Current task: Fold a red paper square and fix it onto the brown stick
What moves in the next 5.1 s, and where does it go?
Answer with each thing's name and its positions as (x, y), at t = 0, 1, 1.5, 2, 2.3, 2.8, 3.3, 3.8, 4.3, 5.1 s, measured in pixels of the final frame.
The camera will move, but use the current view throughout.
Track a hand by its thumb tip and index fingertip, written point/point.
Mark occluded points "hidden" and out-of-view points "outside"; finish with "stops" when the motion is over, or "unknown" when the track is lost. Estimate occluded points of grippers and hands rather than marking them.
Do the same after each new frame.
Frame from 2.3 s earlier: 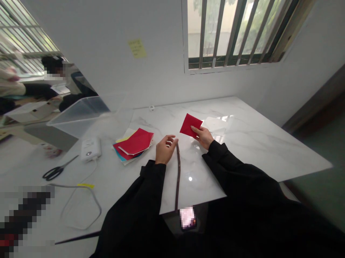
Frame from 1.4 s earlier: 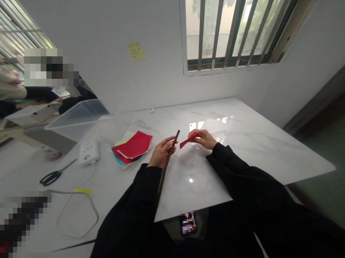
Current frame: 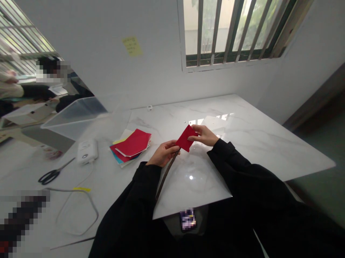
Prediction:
folded red paper square: (187, 138) (180, 128) (178, 126) (184, 131) (177, 126) (182, 129) (182, 130) (178, 128) stops
left hand: (180, 148)/(182, 142) (176, 143)/(175, 137) (173, 141)/(173, 136) (178, 144)/(178, 139) (173, 141)/(172, 136) (176, 144)/(175, 139) (176, 144)/(176, 139) (174, 142)/(173, 137) stops
right hand: (188, 139)/(187, 134) (196, 126)/(196, 119) (196, 136)/(193, 138) (196, 135)/(192, 126) (196, 136)/(194, 140) (198, 135)/(192, 130) (196, 136)/(190, 132) (192, 142)/(189, 146) (190, 132)/(192, 141) (196, 131)/(192, 125)

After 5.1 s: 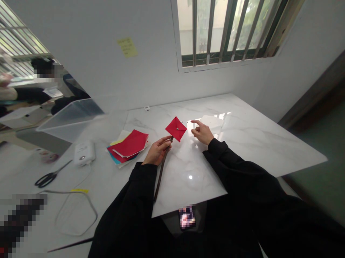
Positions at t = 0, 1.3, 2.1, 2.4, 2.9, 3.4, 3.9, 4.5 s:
right hand: (193, 131)/(189, 125) (193, 135)/(190, 137) (193, 135)/(190, 138) (194, 133)/(190, 123) (193, 135)/(188, 131) (192, 137)/(189, 141) (193, 135)/(190, 139) (186, 143)/(184, 147)

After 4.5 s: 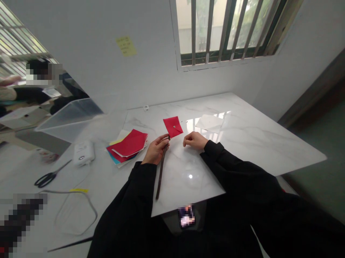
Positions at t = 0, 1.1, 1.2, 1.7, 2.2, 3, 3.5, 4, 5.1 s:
folded red paper square: (173, 127) (177, 129) (179, 131) (177, 128) (180, 131) (176, 128) (181, 131) (179, 130) (176, 128)
right hand: (186, 143)/(184, 147) (193, 134)/(190, 127) (193, 134)/(190, 125) (192, 136)/(190, 139) (193, 134)/(187, 125) (191, 140)/(189, 144) (194, 134)/(188, 124) (194, 134)/(189, 129) (191, 139)/(187, 134)

